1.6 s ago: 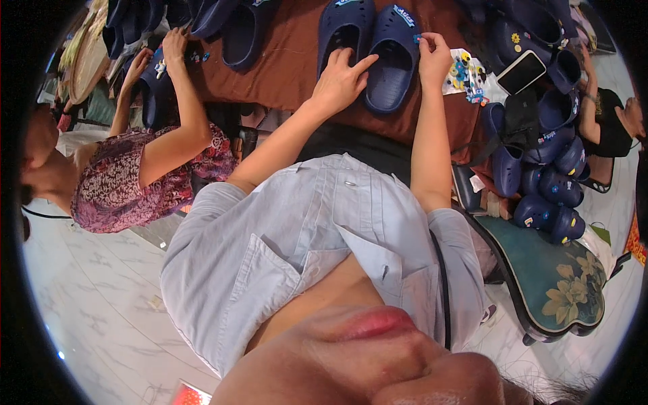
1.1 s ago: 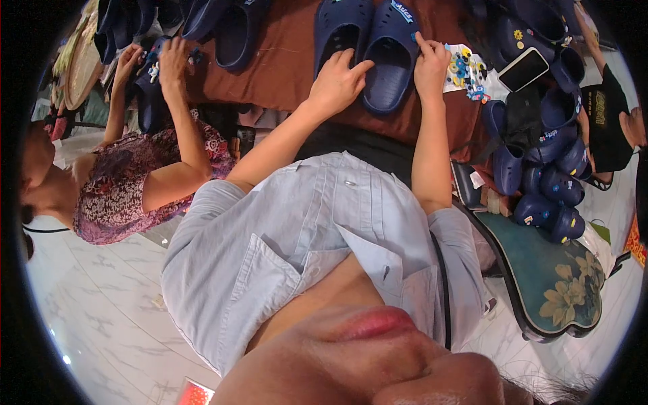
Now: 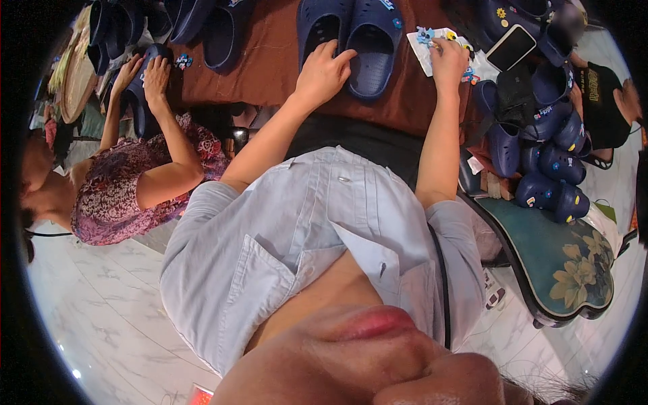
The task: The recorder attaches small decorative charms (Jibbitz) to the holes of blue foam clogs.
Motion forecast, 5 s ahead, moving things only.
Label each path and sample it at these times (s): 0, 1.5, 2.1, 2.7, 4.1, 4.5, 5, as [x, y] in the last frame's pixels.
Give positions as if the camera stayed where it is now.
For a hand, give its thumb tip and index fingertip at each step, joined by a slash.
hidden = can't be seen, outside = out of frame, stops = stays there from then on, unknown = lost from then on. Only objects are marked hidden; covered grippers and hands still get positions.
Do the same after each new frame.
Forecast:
small pink and blue charm: [432, 44] [367, 2] stops
right hand: [434, 49]/[436, 41] [381, 6]/[374, 3] [385, 7]/[379, 5] [398, 13]/[393, 8] [403, 33]/[401, 30] [402, 33]/[403, 30] [404, 45]/[398, 34]

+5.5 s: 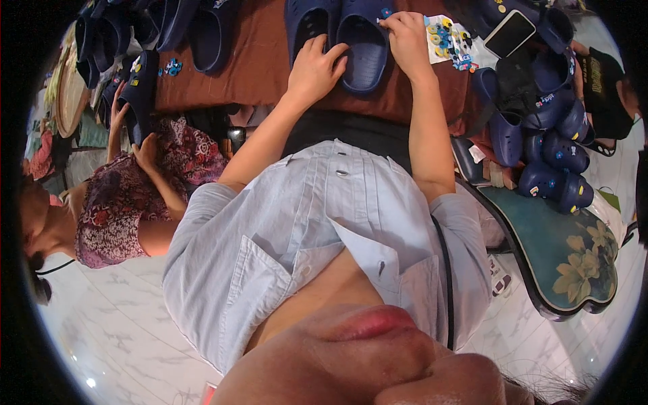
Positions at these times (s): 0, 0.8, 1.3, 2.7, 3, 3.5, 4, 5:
left hand: [346, 60]/[347, 45] [342, 59]/[345, 42] [326, 53]/[328, 34] [292, 3]/[288, 2] [293, 8]/[289, 5] [289, 13]/[290, 6] [283, 21]/[282, 8] [291, 40]/[292, 25]
right hand: [392, 30]/[381, 21] [433, 41]/[437, 33] [419, 26]/[419, 19] [357, 32]/[357, 16] [357, 33]/[357, 17] [355, 34]/[354, 18] [357, 33]/[356, 16] [390, 8]/[394, 3]

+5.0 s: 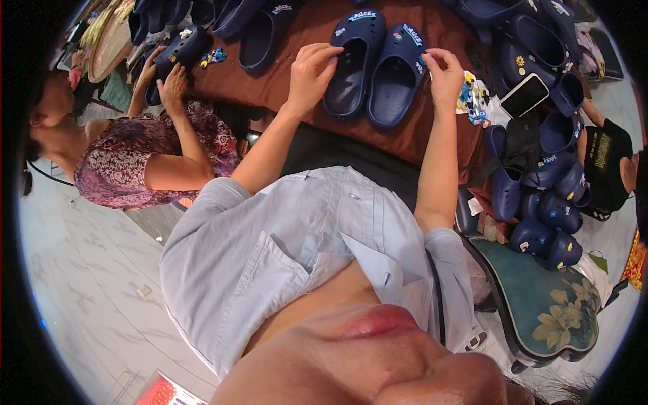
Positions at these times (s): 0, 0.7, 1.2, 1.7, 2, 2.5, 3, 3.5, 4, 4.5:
navy clog with Alice logo and small white charms: [353, 63] [349, 52] [348, 46] [351, 45] [355, 48] [362, 60] [362, 67] [356, 64] [353, 58] [354, 54]
small white and purple charm: hidden hidden hidden hidden hidden hidden hidden [469, 119] [421, 57] [381, 36]
left hand: [337, 61]/[341, 49] [358, 76]/[362, 41] [360, 80]/[364, 45] [362, 79]/[366, 42] [363, 82]/[367, 45] [359, 76]/[365, 44] stops
right hand: [426, 57]/[430, 53] [378, 27]/[381, 22] [382, 29]/[385, 29] [382, 33]/[382, 32] [392, 38]/[387, 34] [503, 114]/[505, 109] [485, 127]/[489, 121] [471, 124]/[475, 120] [427, 62]/[430, 58] [386, 38]/[387, 36]

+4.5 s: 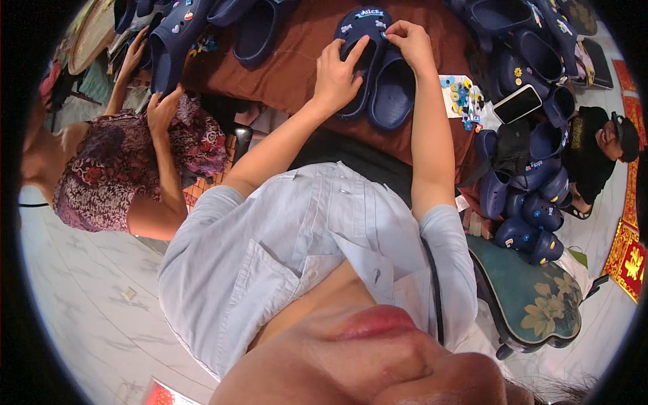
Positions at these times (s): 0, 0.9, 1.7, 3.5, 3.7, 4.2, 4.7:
left hand: [359, 74]/[369, 40] [358, 72]/[368, 40] [338, 68]/[340, 43] [379, 115]/[385, 104] stops
right hand: [388, 37]/[389, 34] [394, 47]/[389, 39] [456, 98]/[460, 92] [400, 51]/[399, 46] [402, 48]/[403, 44] [401, 54]/[401, 47] [405, 47]/[407, 44]

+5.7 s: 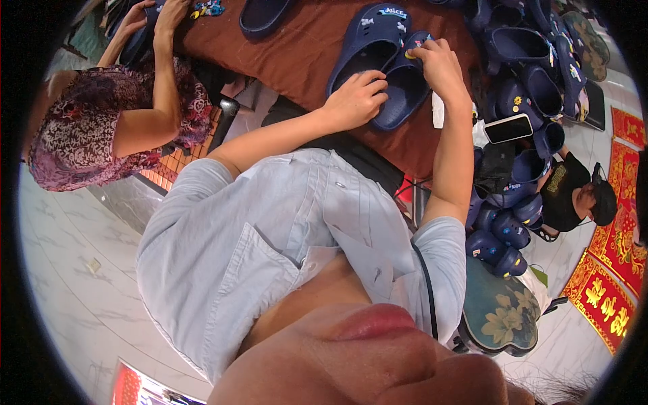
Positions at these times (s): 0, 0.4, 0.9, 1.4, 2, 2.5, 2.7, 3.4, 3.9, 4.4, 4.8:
small light blue charm: hidden hidden hidden [455, 115] [376, 65] [357, 25] [363, 27] [364, 29] [362, 30] [362, 31] [357, 26]
left hand: [379, 107]/[387, 98] [379, 107]/[387, 99] [374, 102]/[385, 96] [378, 95]/[390, 87] [373, 71]/[375, 63] [358, 30]/[355, 23] [362, 33]/[359, 27] [362, 35]/[359, 27] [357, 45]/[362, 31] [372, 79]/[391, 67] [386, 79]/[397, 62]
right hand: [423, 61]/[414, 54] [440, 70]/[429, 59] [461, 122]/[464, 116] [448, 107]/[453, 105] [397, 95]/[407, 85] [415, 100]/[430, 92] [415, 101]/[431, 93] [412, 100]/[428, 91] [410, 98]/[426, 89] [409, 96]/[423, 88] [417, 97]/[426, 90]

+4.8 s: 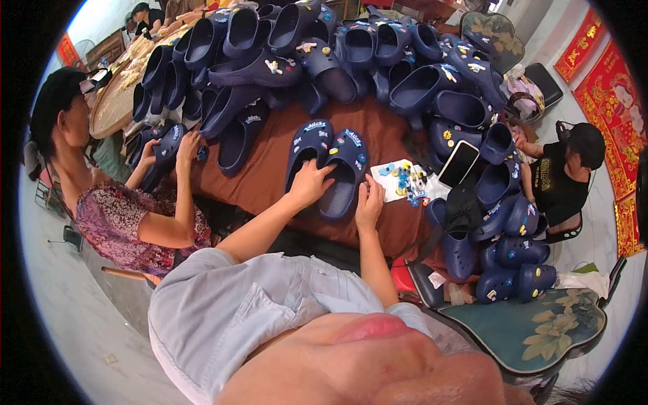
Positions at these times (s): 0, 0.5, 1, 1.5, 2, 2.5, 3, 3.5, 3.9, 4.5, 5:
navy clog with Alice logo and small white charms: [308, 154] [304, 140] [330, 41] hidden hidden hidden hidden hidden hidden hidden hidden
navy clog with Alice logo and colorful charms: [342, 174] [338, 155] [377, 43] hidden hidden hidden hidden hidden hidden hidden hidden
navy clog with Alice logo and white bunny charm: [423, 87] [423, 87] [423, 87] [423, 87] [423, 87] [423, 87] [422, 89] [423, 93] [376, 83] [295, 170] [296, 168]
navy foam clog: [426, 43] [426, 43] [426, 43] [426, 43] [426, 43] [426, 43] [426, 43] [426, 43] [420, 40] [438, 27] [384, 94]
small yellow round charm: [333, 151] [320, 131] hidden hidden hidden hidden hidden hidden hidden hidden hidden
small pink and blue charm: [341, 140] [334, 119] hidden hidden hidden hidden hidden hidden hidden hidden hidden
left hand: [332, 182]/[335, 166] [318, 157]/[321, 149] [361, 25]/[363, 20] outside [324, 18]/[326, 17] [402, 49]/[397, 45] [409, 74]/[418, 65] [420, 79]/[418, 76] [369, 73]/[367, 69] [282, 170]/[280, 160] [286, 178]/[286, 156]
right hand: [361, 186]/[367, 177] [366, 188]/[369, 180] [358, 194]/[361, 185] [357, 201]/[358, 195] [358, 205]/[358, 198] [358, 201]/[358, 195] [406, 184]/[409, 176] [450, 81]/[454, 76] [431, 64]/[436, 50] [442, 57]/[450, 50] [390, 147]/[404, 118]

